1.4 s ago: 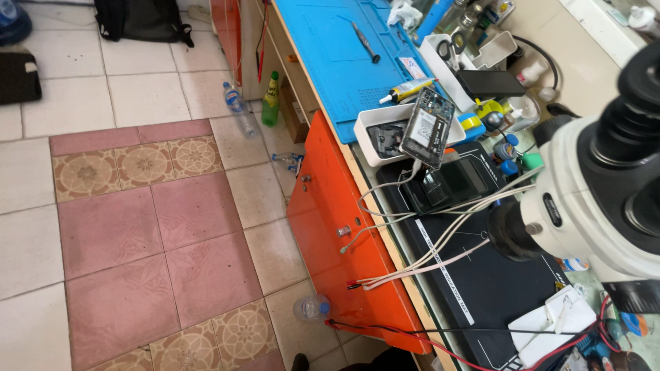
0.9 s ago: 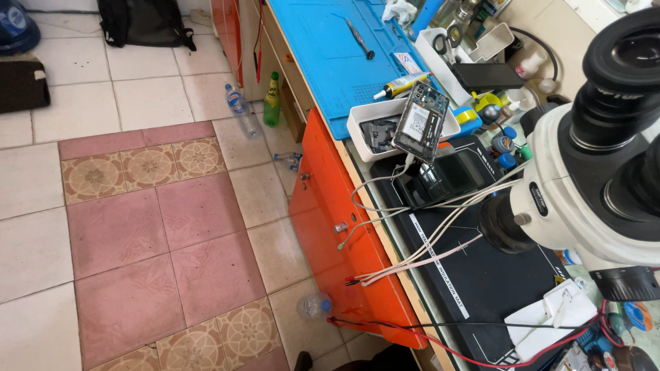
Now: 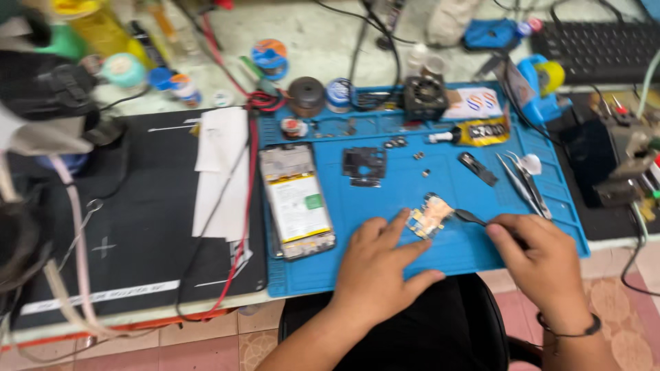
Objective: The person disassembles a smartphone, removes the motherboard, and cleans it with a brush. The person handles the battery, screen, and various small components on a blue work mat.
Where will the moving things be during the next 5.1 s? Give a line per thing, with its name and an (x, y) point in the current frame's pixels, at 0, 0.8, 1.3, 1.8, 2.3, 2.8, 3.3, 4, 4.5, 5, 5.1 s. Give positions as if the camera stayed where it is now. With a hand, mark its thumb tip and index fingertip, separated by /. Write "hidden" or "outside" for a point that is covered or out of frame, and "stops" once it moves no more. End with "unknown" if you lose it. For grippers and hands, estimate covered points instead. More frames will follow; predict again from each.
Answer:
phone motherboard with copper shielding: (430, 216) (434, 217) (433, 217) (436, 218) (441, 218) (429, 223) (418, 221) (416, 220) stops
small black cleaning brush: (487, 226) (471, 242) (484, 210) (514, 209) (500, 224) (500, 223) (498, 224) (498, 224) (500, 222) (475, 219) (455, 239)
left hand: (438, 280)/(429, 241) (438, 275)/(420, 233) (438, 274)/(420, 235) (440, 265)/(415, 227) (439, 245)/(426, 213) (411, 224)/(404, 214) (411, 249)/(381, 189) (406, 251)/(381, 192) (408, 250)/(384, 194) (413, 246)/(384, 191) (414, 247)/(385, 192)
right hand: (489, 233)/(494, 224) (478, 233)/(492, 234) (472, 214)/(489, 217) (509, 206)/(522, 212) (494, 221)/(506, 219) (493, 220)/(508, 221) (494, 222)/(508, 222) (495, 221)/(509, 223) (496, 220)/(509, 221) (470, 225)/(470, 219) (469, 233)/(467, 225)

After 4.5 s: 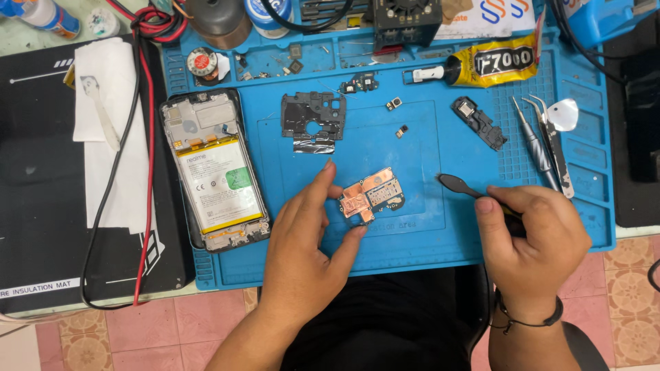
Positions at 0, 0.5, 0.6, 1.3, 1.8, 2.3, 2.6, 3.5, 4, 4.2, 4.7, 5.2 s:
phone motherboard with copper shielding: (369, 195) (367, 192) (368, 192) (368, 191) (366, 192) (365, 193) (369, 200) (374, 211) (380, 222) (381, 222) (393, 225) (396, 224)
small black cleaning brush: (485, 197) (447, 197) (420, 220) (422, 197) (427, 180) (436, 170) (450, 199) (455, 227) (437, 225) (436, 228) (485, 191) (468, 206)
left hand: (361, 231)/(328, 164) (365, 229)/(330, 160) (366, 230)/(331, 161) (365, 230)/(332, 163) (364, 228)/(332, 164) (368, 232)/(334, 168) (378, 246)/(353, 179) (391, 243)/(358, 174) (396, 253)/(366, 185) (400, 250)/(369, 191) (387, 249)/(377, 209) (387, 249)/(380, 209)
right hand: (479, 194)/(497, 196) (440, 205)/(440, 198) (438, 213)/(437, 204) (423, 204)/(420, 197) (416, 195)/(413, 188) (428, 186)/(428, 175) (449, 205)/(452, 190) (456, 230)/(459, 211) (452, 236)/(429, 210) (453, 231)/(431, 203) (477, 215)/(462, 189) (473, 226)/(462, 203)

